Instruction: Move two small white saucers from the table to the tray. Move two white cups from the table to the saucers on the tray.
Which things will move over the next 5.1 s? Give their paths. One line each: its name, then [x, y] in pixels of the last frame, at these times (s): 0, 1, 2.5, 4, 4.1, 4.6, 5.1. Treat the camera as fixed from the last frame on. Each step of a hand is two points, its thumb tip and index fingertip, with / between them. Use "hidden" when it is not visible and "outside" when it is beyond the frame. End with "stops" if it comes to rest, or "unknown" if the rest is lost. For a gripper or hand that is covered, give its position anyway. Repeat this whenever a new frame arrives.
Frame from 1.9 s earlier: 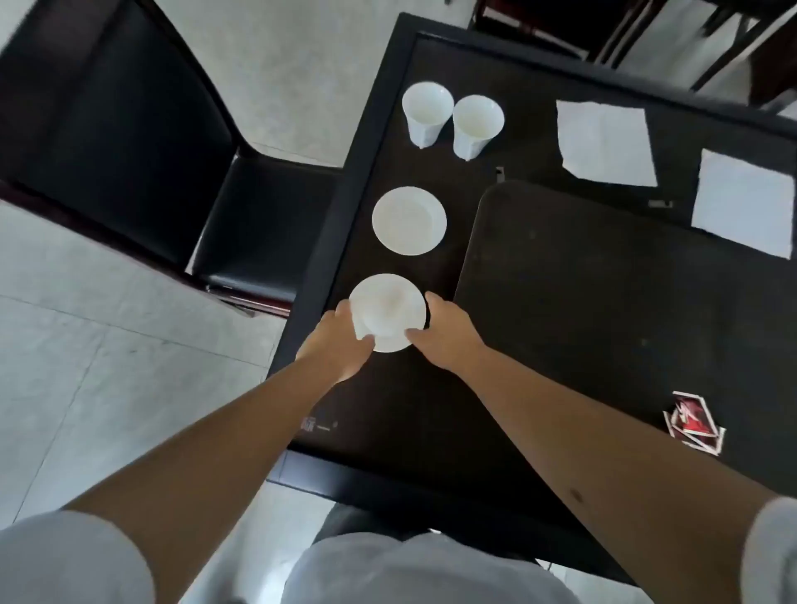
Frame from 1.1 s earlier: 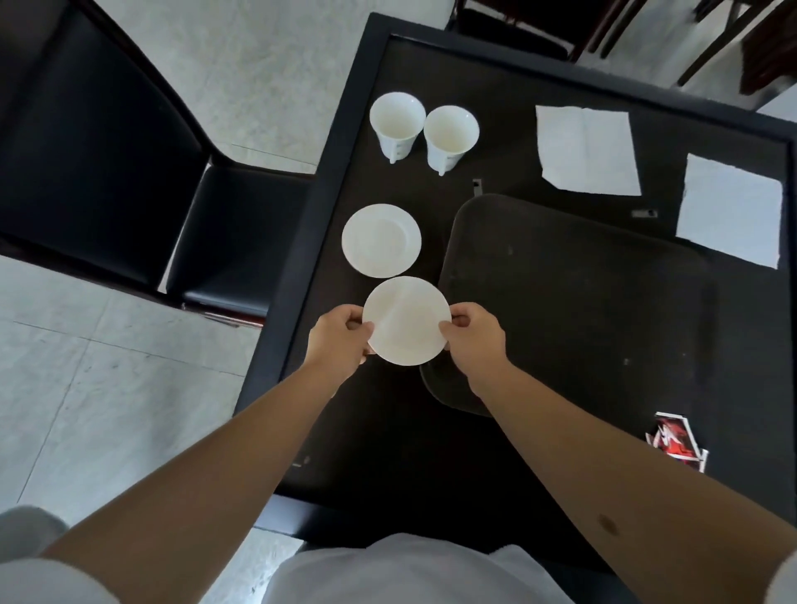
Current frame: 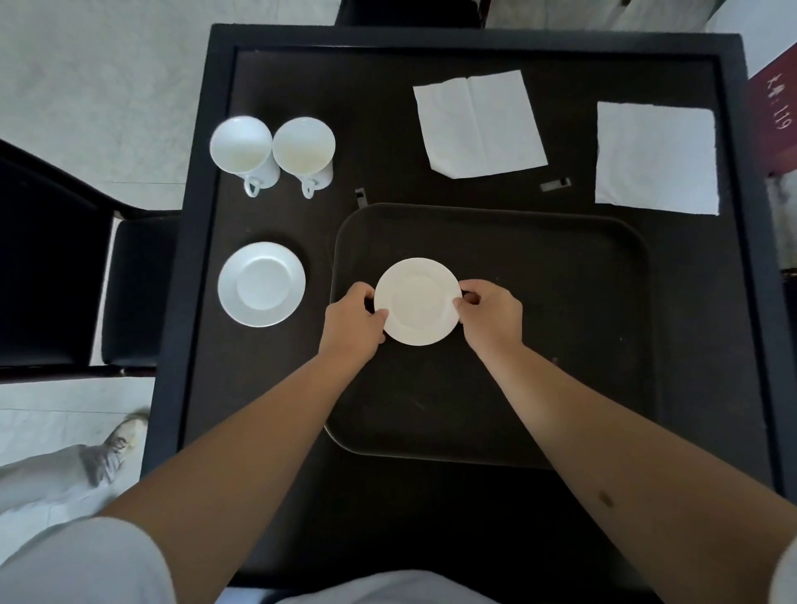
small white saucer: [261, 284] [263, 284] [516, 299] stops
left hand: [383, 309]/[377, 298] [245, 299]/[211, 282] [470, 296]/[470, 292] [390, 265]/[353, 207] [354, 250]/[315, 192] [291, 190]/[267, 130] [303, 176]/[297, 136]
right hand: [462, 297]/[460, 281] [306, 275]/[314, 247] [562, 296]/[561, 289] [423, 266]/[462, 222] [381, 258]/[420, 207] [304, 188]/[317, 123] [312, 183]/[315, 129]

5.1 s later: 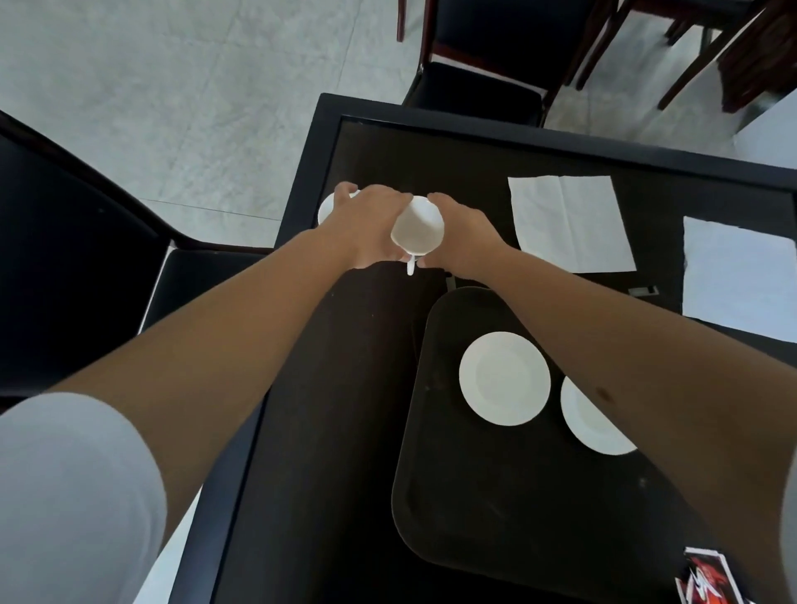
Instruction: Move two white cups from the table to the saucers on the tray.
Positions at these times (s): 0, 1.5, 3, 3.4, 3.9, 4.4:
white cup: [417, 229] [520, 378] stops
white cup: [329, 208] [329, 208] [354, 224] [433, 229] [647, 343] [644, 407]
left hand: [408, 257]/[407, 217] [520, 416]/[521, 342] [349, 253]/[348, 202] [424, 268]/[425, 210] [644, 390]/[645, 316] [644, 454]/[653, 395]
right hand: [411, 262]/[421, 210] [519, 419]/[532, 339] [353, 257]/[355, 208] [437, 268]/[441, 208] [658, 402]/[670, 325] [662, 457]/[658, 385]

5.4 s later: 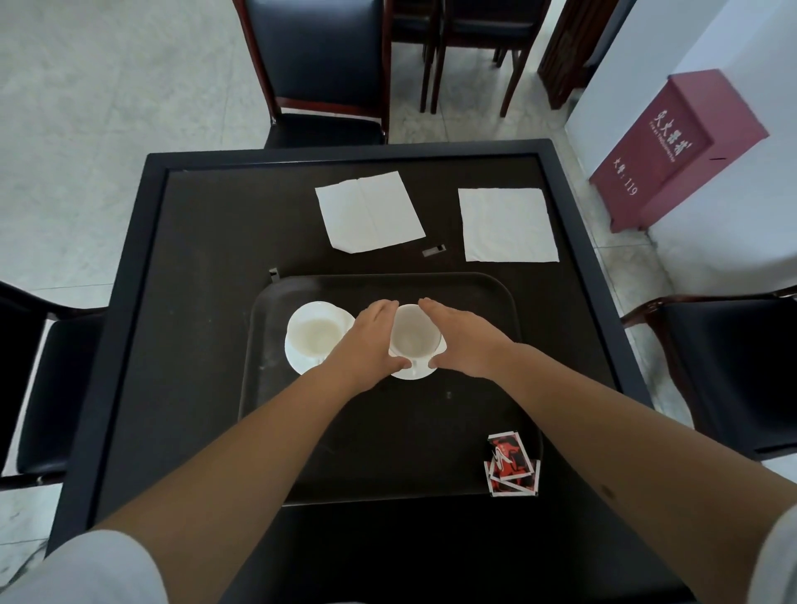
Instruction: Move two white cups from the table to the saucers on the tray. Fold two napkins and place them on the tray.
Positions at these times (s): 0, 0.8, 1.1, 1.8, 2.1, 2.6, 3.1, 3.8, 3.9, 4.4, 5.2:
white paper napkin: [369, 212] [369, 212] [368, 211] [371, 220] [371, 236] [366, 247] [369, 259] [380, 233] [380, 234] [364, 365] [351, 437]
left hand: [410, 362]/[396, 301] [353, 256]/[347, 234] [357, 255]/[350, 241] [374, 250]/[377, 243] [353, 210]/[370, 169] [340, 240]/[348, 217] [356, 221]/[359, 225] [344, 208]/[344, 213] [339, 202]/[339, 209] [289, 339]/[298, 347] [296, 422]/[287, 400]
right hand: [429, 362]/[420, 295] [402, 259]/[409, 237] [405, 239]/[418, 233] [413, 211]/[413, 194] [400, 225]/[393, 217] [400, 242]/[404, 241] [402, 251]/[401, 252] [403, 221]/[406, 225] [413, 219]/[413, 222] [406, 342]/[401, 337] [395, 429]/[404, 407]

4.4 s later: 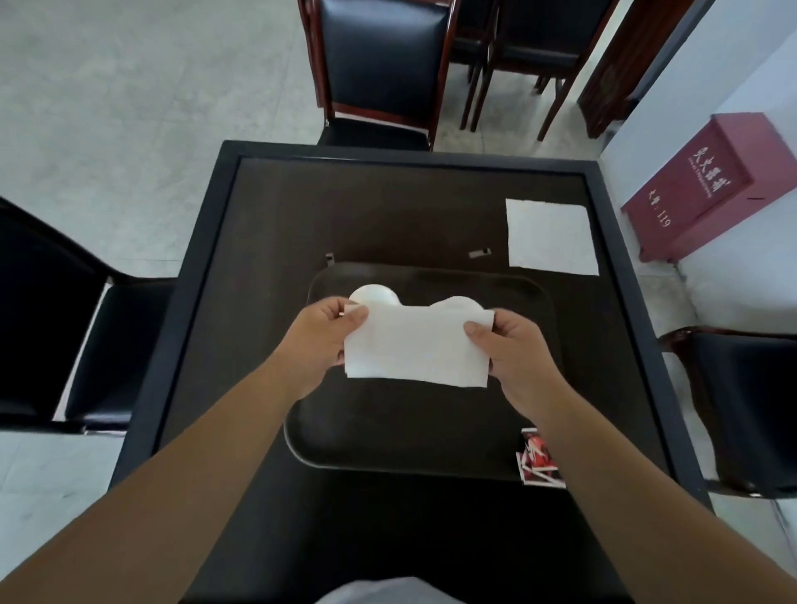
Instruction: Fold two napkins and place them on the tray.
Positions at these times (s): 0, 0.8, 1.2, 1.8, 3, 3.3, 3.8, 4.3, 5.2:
white paper napkin: [417, 345] [386, 418] [388, 423] [386, 431] stops
white paper napkin: [550, 237] [550, 237] [550, 237] [550, 237] [550, 237] [550, 234] [543, 231] [538, 250] [528, 264]
left hand: [361, 309]/[366, 318] [345, 393]/[337, 373] [332, 407]/[336, 382] [368, 440]/[365, 398] [530, 270]/[531, 249] [525, 265]/[527, 246] [547, 263]/[541, 262] [540, 227]/[566, 202] [525, 228]/[529, 225]
right hand: [466, 323]/[462, 318] [434, 411]/[444, 392] [440, 413]/[448, 395] [414, 455]/[417, 424] [564, 284]/[575, 274] [569, 263]/[595, 259] [588, 238]/[584, 241] [574, 246]/[582, 213] [571, 263]/[570, 262]

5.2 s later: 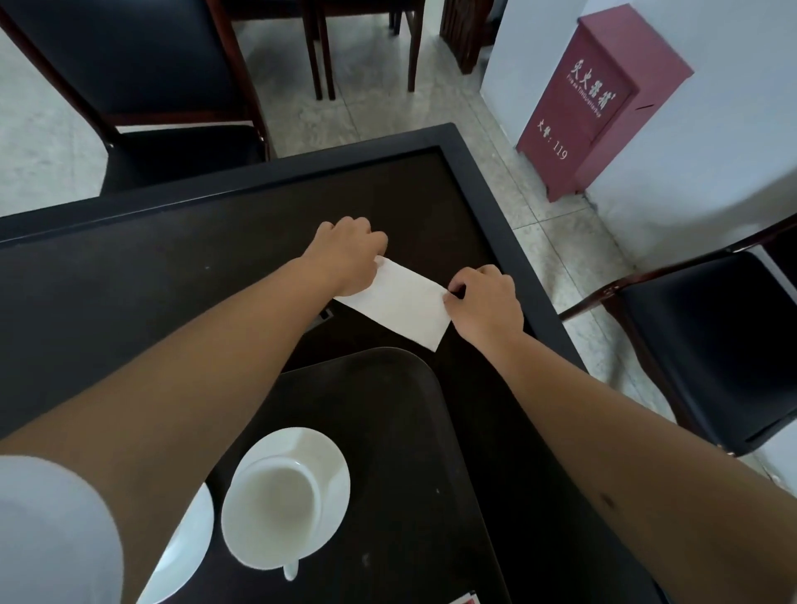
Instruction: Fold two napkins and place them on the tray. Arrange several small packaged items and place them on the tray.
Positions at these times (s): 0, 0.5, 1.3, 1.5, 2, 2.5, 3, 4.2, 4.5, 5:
white paper napkin: [398, 301] [389, 301] outside outside outside outside outside outside stops
left hand: [373, 258]/[381, 248] [357, 280]/[361, 276] outside outside outside outside outside outside outside outside
right hand: [451, 291]/[450, 288] [445, 300]/[441, 304] outside outside outside outside outside outside outside outside

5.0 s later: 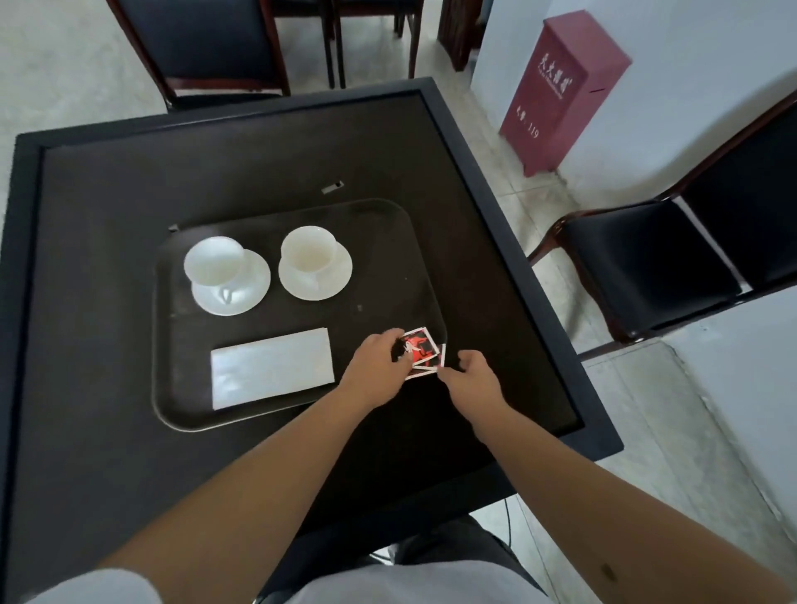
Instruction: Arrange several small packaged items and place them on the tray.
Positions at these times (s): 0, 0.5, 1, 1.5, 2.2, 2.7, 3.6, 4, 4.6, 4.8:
small red and black packets: [421, 351] [422, 351] [419, 352] [392, 361] [408, 353] [409, 350] [414, 352] [410, 349] [392, 362] [390, 362]
left hand: [411, 354]/[401, 328] [419, 346]/[407, 315] [411, 343]/[410, 340] [368, 357]/[366, 356] [378, 356]/[391, 350] [391, 357]/[402, 347] [395, 352]/[404, 346] [402, 354]/[405, 343] [370, 363]/[376, 354] [367, 363]/[372, 355]
right hand: [441, 369]/[462, 349] [426, 356]/[431, 338] [418, 335]/[412, 330] [422, 360]/[427, 340] [429, 343]/[427, 302] [423, 352]/[428, 303] [432, 348]/[433, 347] [427, 349]/[429, 354] [420, 365]/[415, 343] [421, 361]/[416, 356]

